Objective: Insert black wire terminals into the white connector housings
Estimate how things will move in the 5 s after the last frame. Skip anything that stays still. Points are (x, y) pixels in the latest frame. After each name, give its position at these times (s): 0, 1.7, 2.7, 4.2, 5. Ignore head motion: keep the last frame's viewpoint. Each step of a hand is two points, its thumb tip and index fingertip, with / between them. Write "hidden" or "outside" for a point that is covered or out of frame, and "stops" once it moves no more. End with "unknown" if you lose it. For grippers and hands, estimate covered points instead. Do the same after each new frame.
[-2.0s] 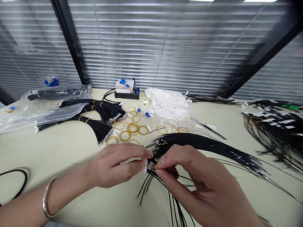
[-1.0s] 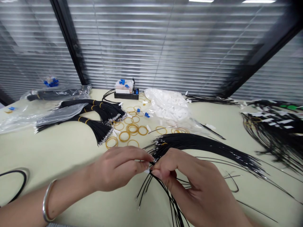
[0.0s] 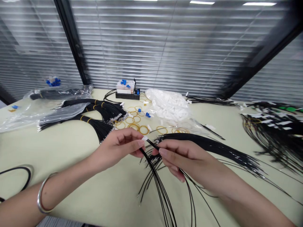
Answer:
white connector with black wires attached: (151, 158) (284, 144) outside hidden hidden
left hand: (145, 142)/(146, 142) (136, 127)/(138, 129) (139, 128)/(140, 133) (135, 127)/(136, 131) (147, 161)/(153, 146)
right hand: (158, 149)/(155, 157) (267, 131)/(275, 126) (299, 137)/outside (149, 113)/(151, 113) (144, 148)/(142, 150)

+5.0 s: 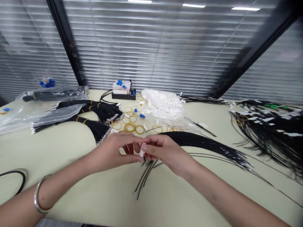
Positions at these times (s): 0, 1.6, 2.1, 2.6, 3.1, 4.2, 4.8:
white connector housing: (142, 152) (135, 138) (138, 143) (136, 137) (141, 137) (143, 148) (145, 151)
black wire with metal terminals: hidden (181, 127) (185, 138) (190, 149) (195, 160) (198, 156) (203, 167)
left hand: (142, 159)/(148, 144) (138, 140)/(142, 135) (140, 147)/(144, 141) (137, 135)/(140, 135) (140, 140)/(141, 139) (145, 149)/(145, 151) (147, 152)/(147, 155)
right hand: (139, 146)/(138, 149) (201, 106)/(201, 102) unknown

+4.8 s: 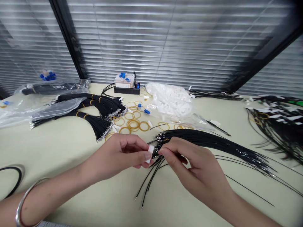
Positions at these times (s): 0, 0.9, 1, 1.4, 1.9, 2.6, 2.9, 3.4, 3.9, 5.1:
white connector housing: (150, 153) (152, 154) (152, 154) (152, 154) (152, 155) (140, 137) (141, 138) (138, 133) (139, 134) (140, 137)
black wire with metal terminals: (230, 178) (233, 179) (231, 178) (226, 176) (223, 174) (204, 169) (206, 168) (154, 134) (155, 132) (153, 135)
left hand: (154, 154)/(153, 156) (154, 153)/(155, 157) (155, 154)/(155, 157) (155, 158)/(154, 160) (157, 160)/(152, 164) (143, 139)/(142, 141) (143, 139)/(142, 142) (142, 134)/(140, 138) (142, 135)/(141, 140) (143, 137)/(141, 141)
right hand: (164, 151)/(163, 159) (165, 152)/(164, 162) (164, 152)/(163, 162) (163, 153)/(162, 162) (160, 154)/(158, 164) (146, 205)/(143, 209) (147, 206)/(146, 213) (161, 156)/(154, 155) (155, 153)/(149, 153) unknown

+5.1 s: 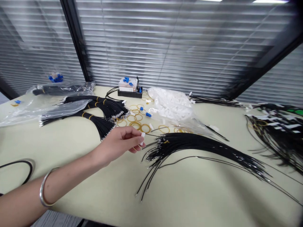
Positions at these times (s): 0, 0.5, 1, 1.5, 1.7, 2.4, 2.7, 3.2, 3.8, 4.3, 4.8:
white connector housing: (143, 137) (150, 144) (151, 147) (152, 149) (152, 149) (153, 150) (153, 152) (153, 153) (154, 152) (155, 153) (144, 138)
black wire with metal terminals: (154, 136) hidden hidden hidden hidden hidden hidden hidden (232, 179) (230, 178) (219, 173)
black wire with metal terminals: hidden (163, 145) (160, 148) (160, 151) (160, 151) (158, 152) (157, 153) (158, 155) (159, 152) (159, 154) (153, 136)
left hand: (145, 137)/(143, 141) (152, 147)/(149, 150) (153, 150)/(151, 153) (154, 150)/(153, 154) (154, 150)/(153, 154) (154, 154)/(153, 156) (155, 155)/(151, 158) (155, 157)/(152, 160) (156, 154)/(154, 157) (157, 158)/(153, 162) (146, 139)/(145, 143)

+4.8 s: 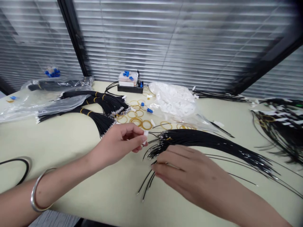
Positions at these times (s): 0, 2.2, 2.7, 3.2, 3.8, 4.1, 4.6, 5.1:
white connector housing: (145, 135) (140, 128) (141, 129) (143, 130) (151, 139) (151, 140) stops
black wire with metal terminals: (232, 175) (208, 194) (211, 197) (203, 191) (181, 178) (181, 177) stops
black wire with metal terminals: (155, 133) (154, 127) (154, 127) (156, 127) hidden hidden hidden hidden
black wire with metal terminals: hidden (238, 134) (212, 137) (185, 140) (164, 141) (162, 147) stops
left hand: (148, 137)/(146, 140) (143, 128)/(142, 133) (143, 130)/(142, 134) (145, 131)/(144, 137) (153, 141)/(151, 145) (153, 143)/(152, 148) stops
right hand: (165, 164)/(160, 168) (182, 138)/(173, 121) unknown

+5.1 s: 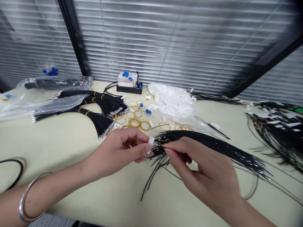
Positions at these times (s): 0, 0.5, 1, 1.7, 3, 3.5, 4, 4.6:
white connector housing: (151, 143) (151, 143) (152, 145) (151, 143) (153, 147) (154, 148) (154, 150) (142, 132)
black wire with metal terminals: (177, 177) (177, 177) (176, 176) (177, 176) (174, 175) (171, 174) (168, 171) (200, 193)
black wire with metal terminals: (161, 146) (161, 147) (162, 148) (163, 150) (163, 149) (161, 150) (160, 151) (153, 134)
left hand: (153, 146)/(151, 150) (152, 146)/(152, 150) (154, 148)/(152, 152) (153, 146)/(150, 150) (155, 149)/(153, 153) (157, 153)/(154, 155) (156, 154)/(152, 159) (145, 134)/(143, 138)
right hand: (169, 151)/(166, 152) (170, 150)/(166, 149) (170, 152)/(167, 152) (171, 151)/(168, 154) (175, 157)/(167, 150) (174, 160)/(166, 152) (169, 159)/(163, 150) (183, 143)/(185, 133)

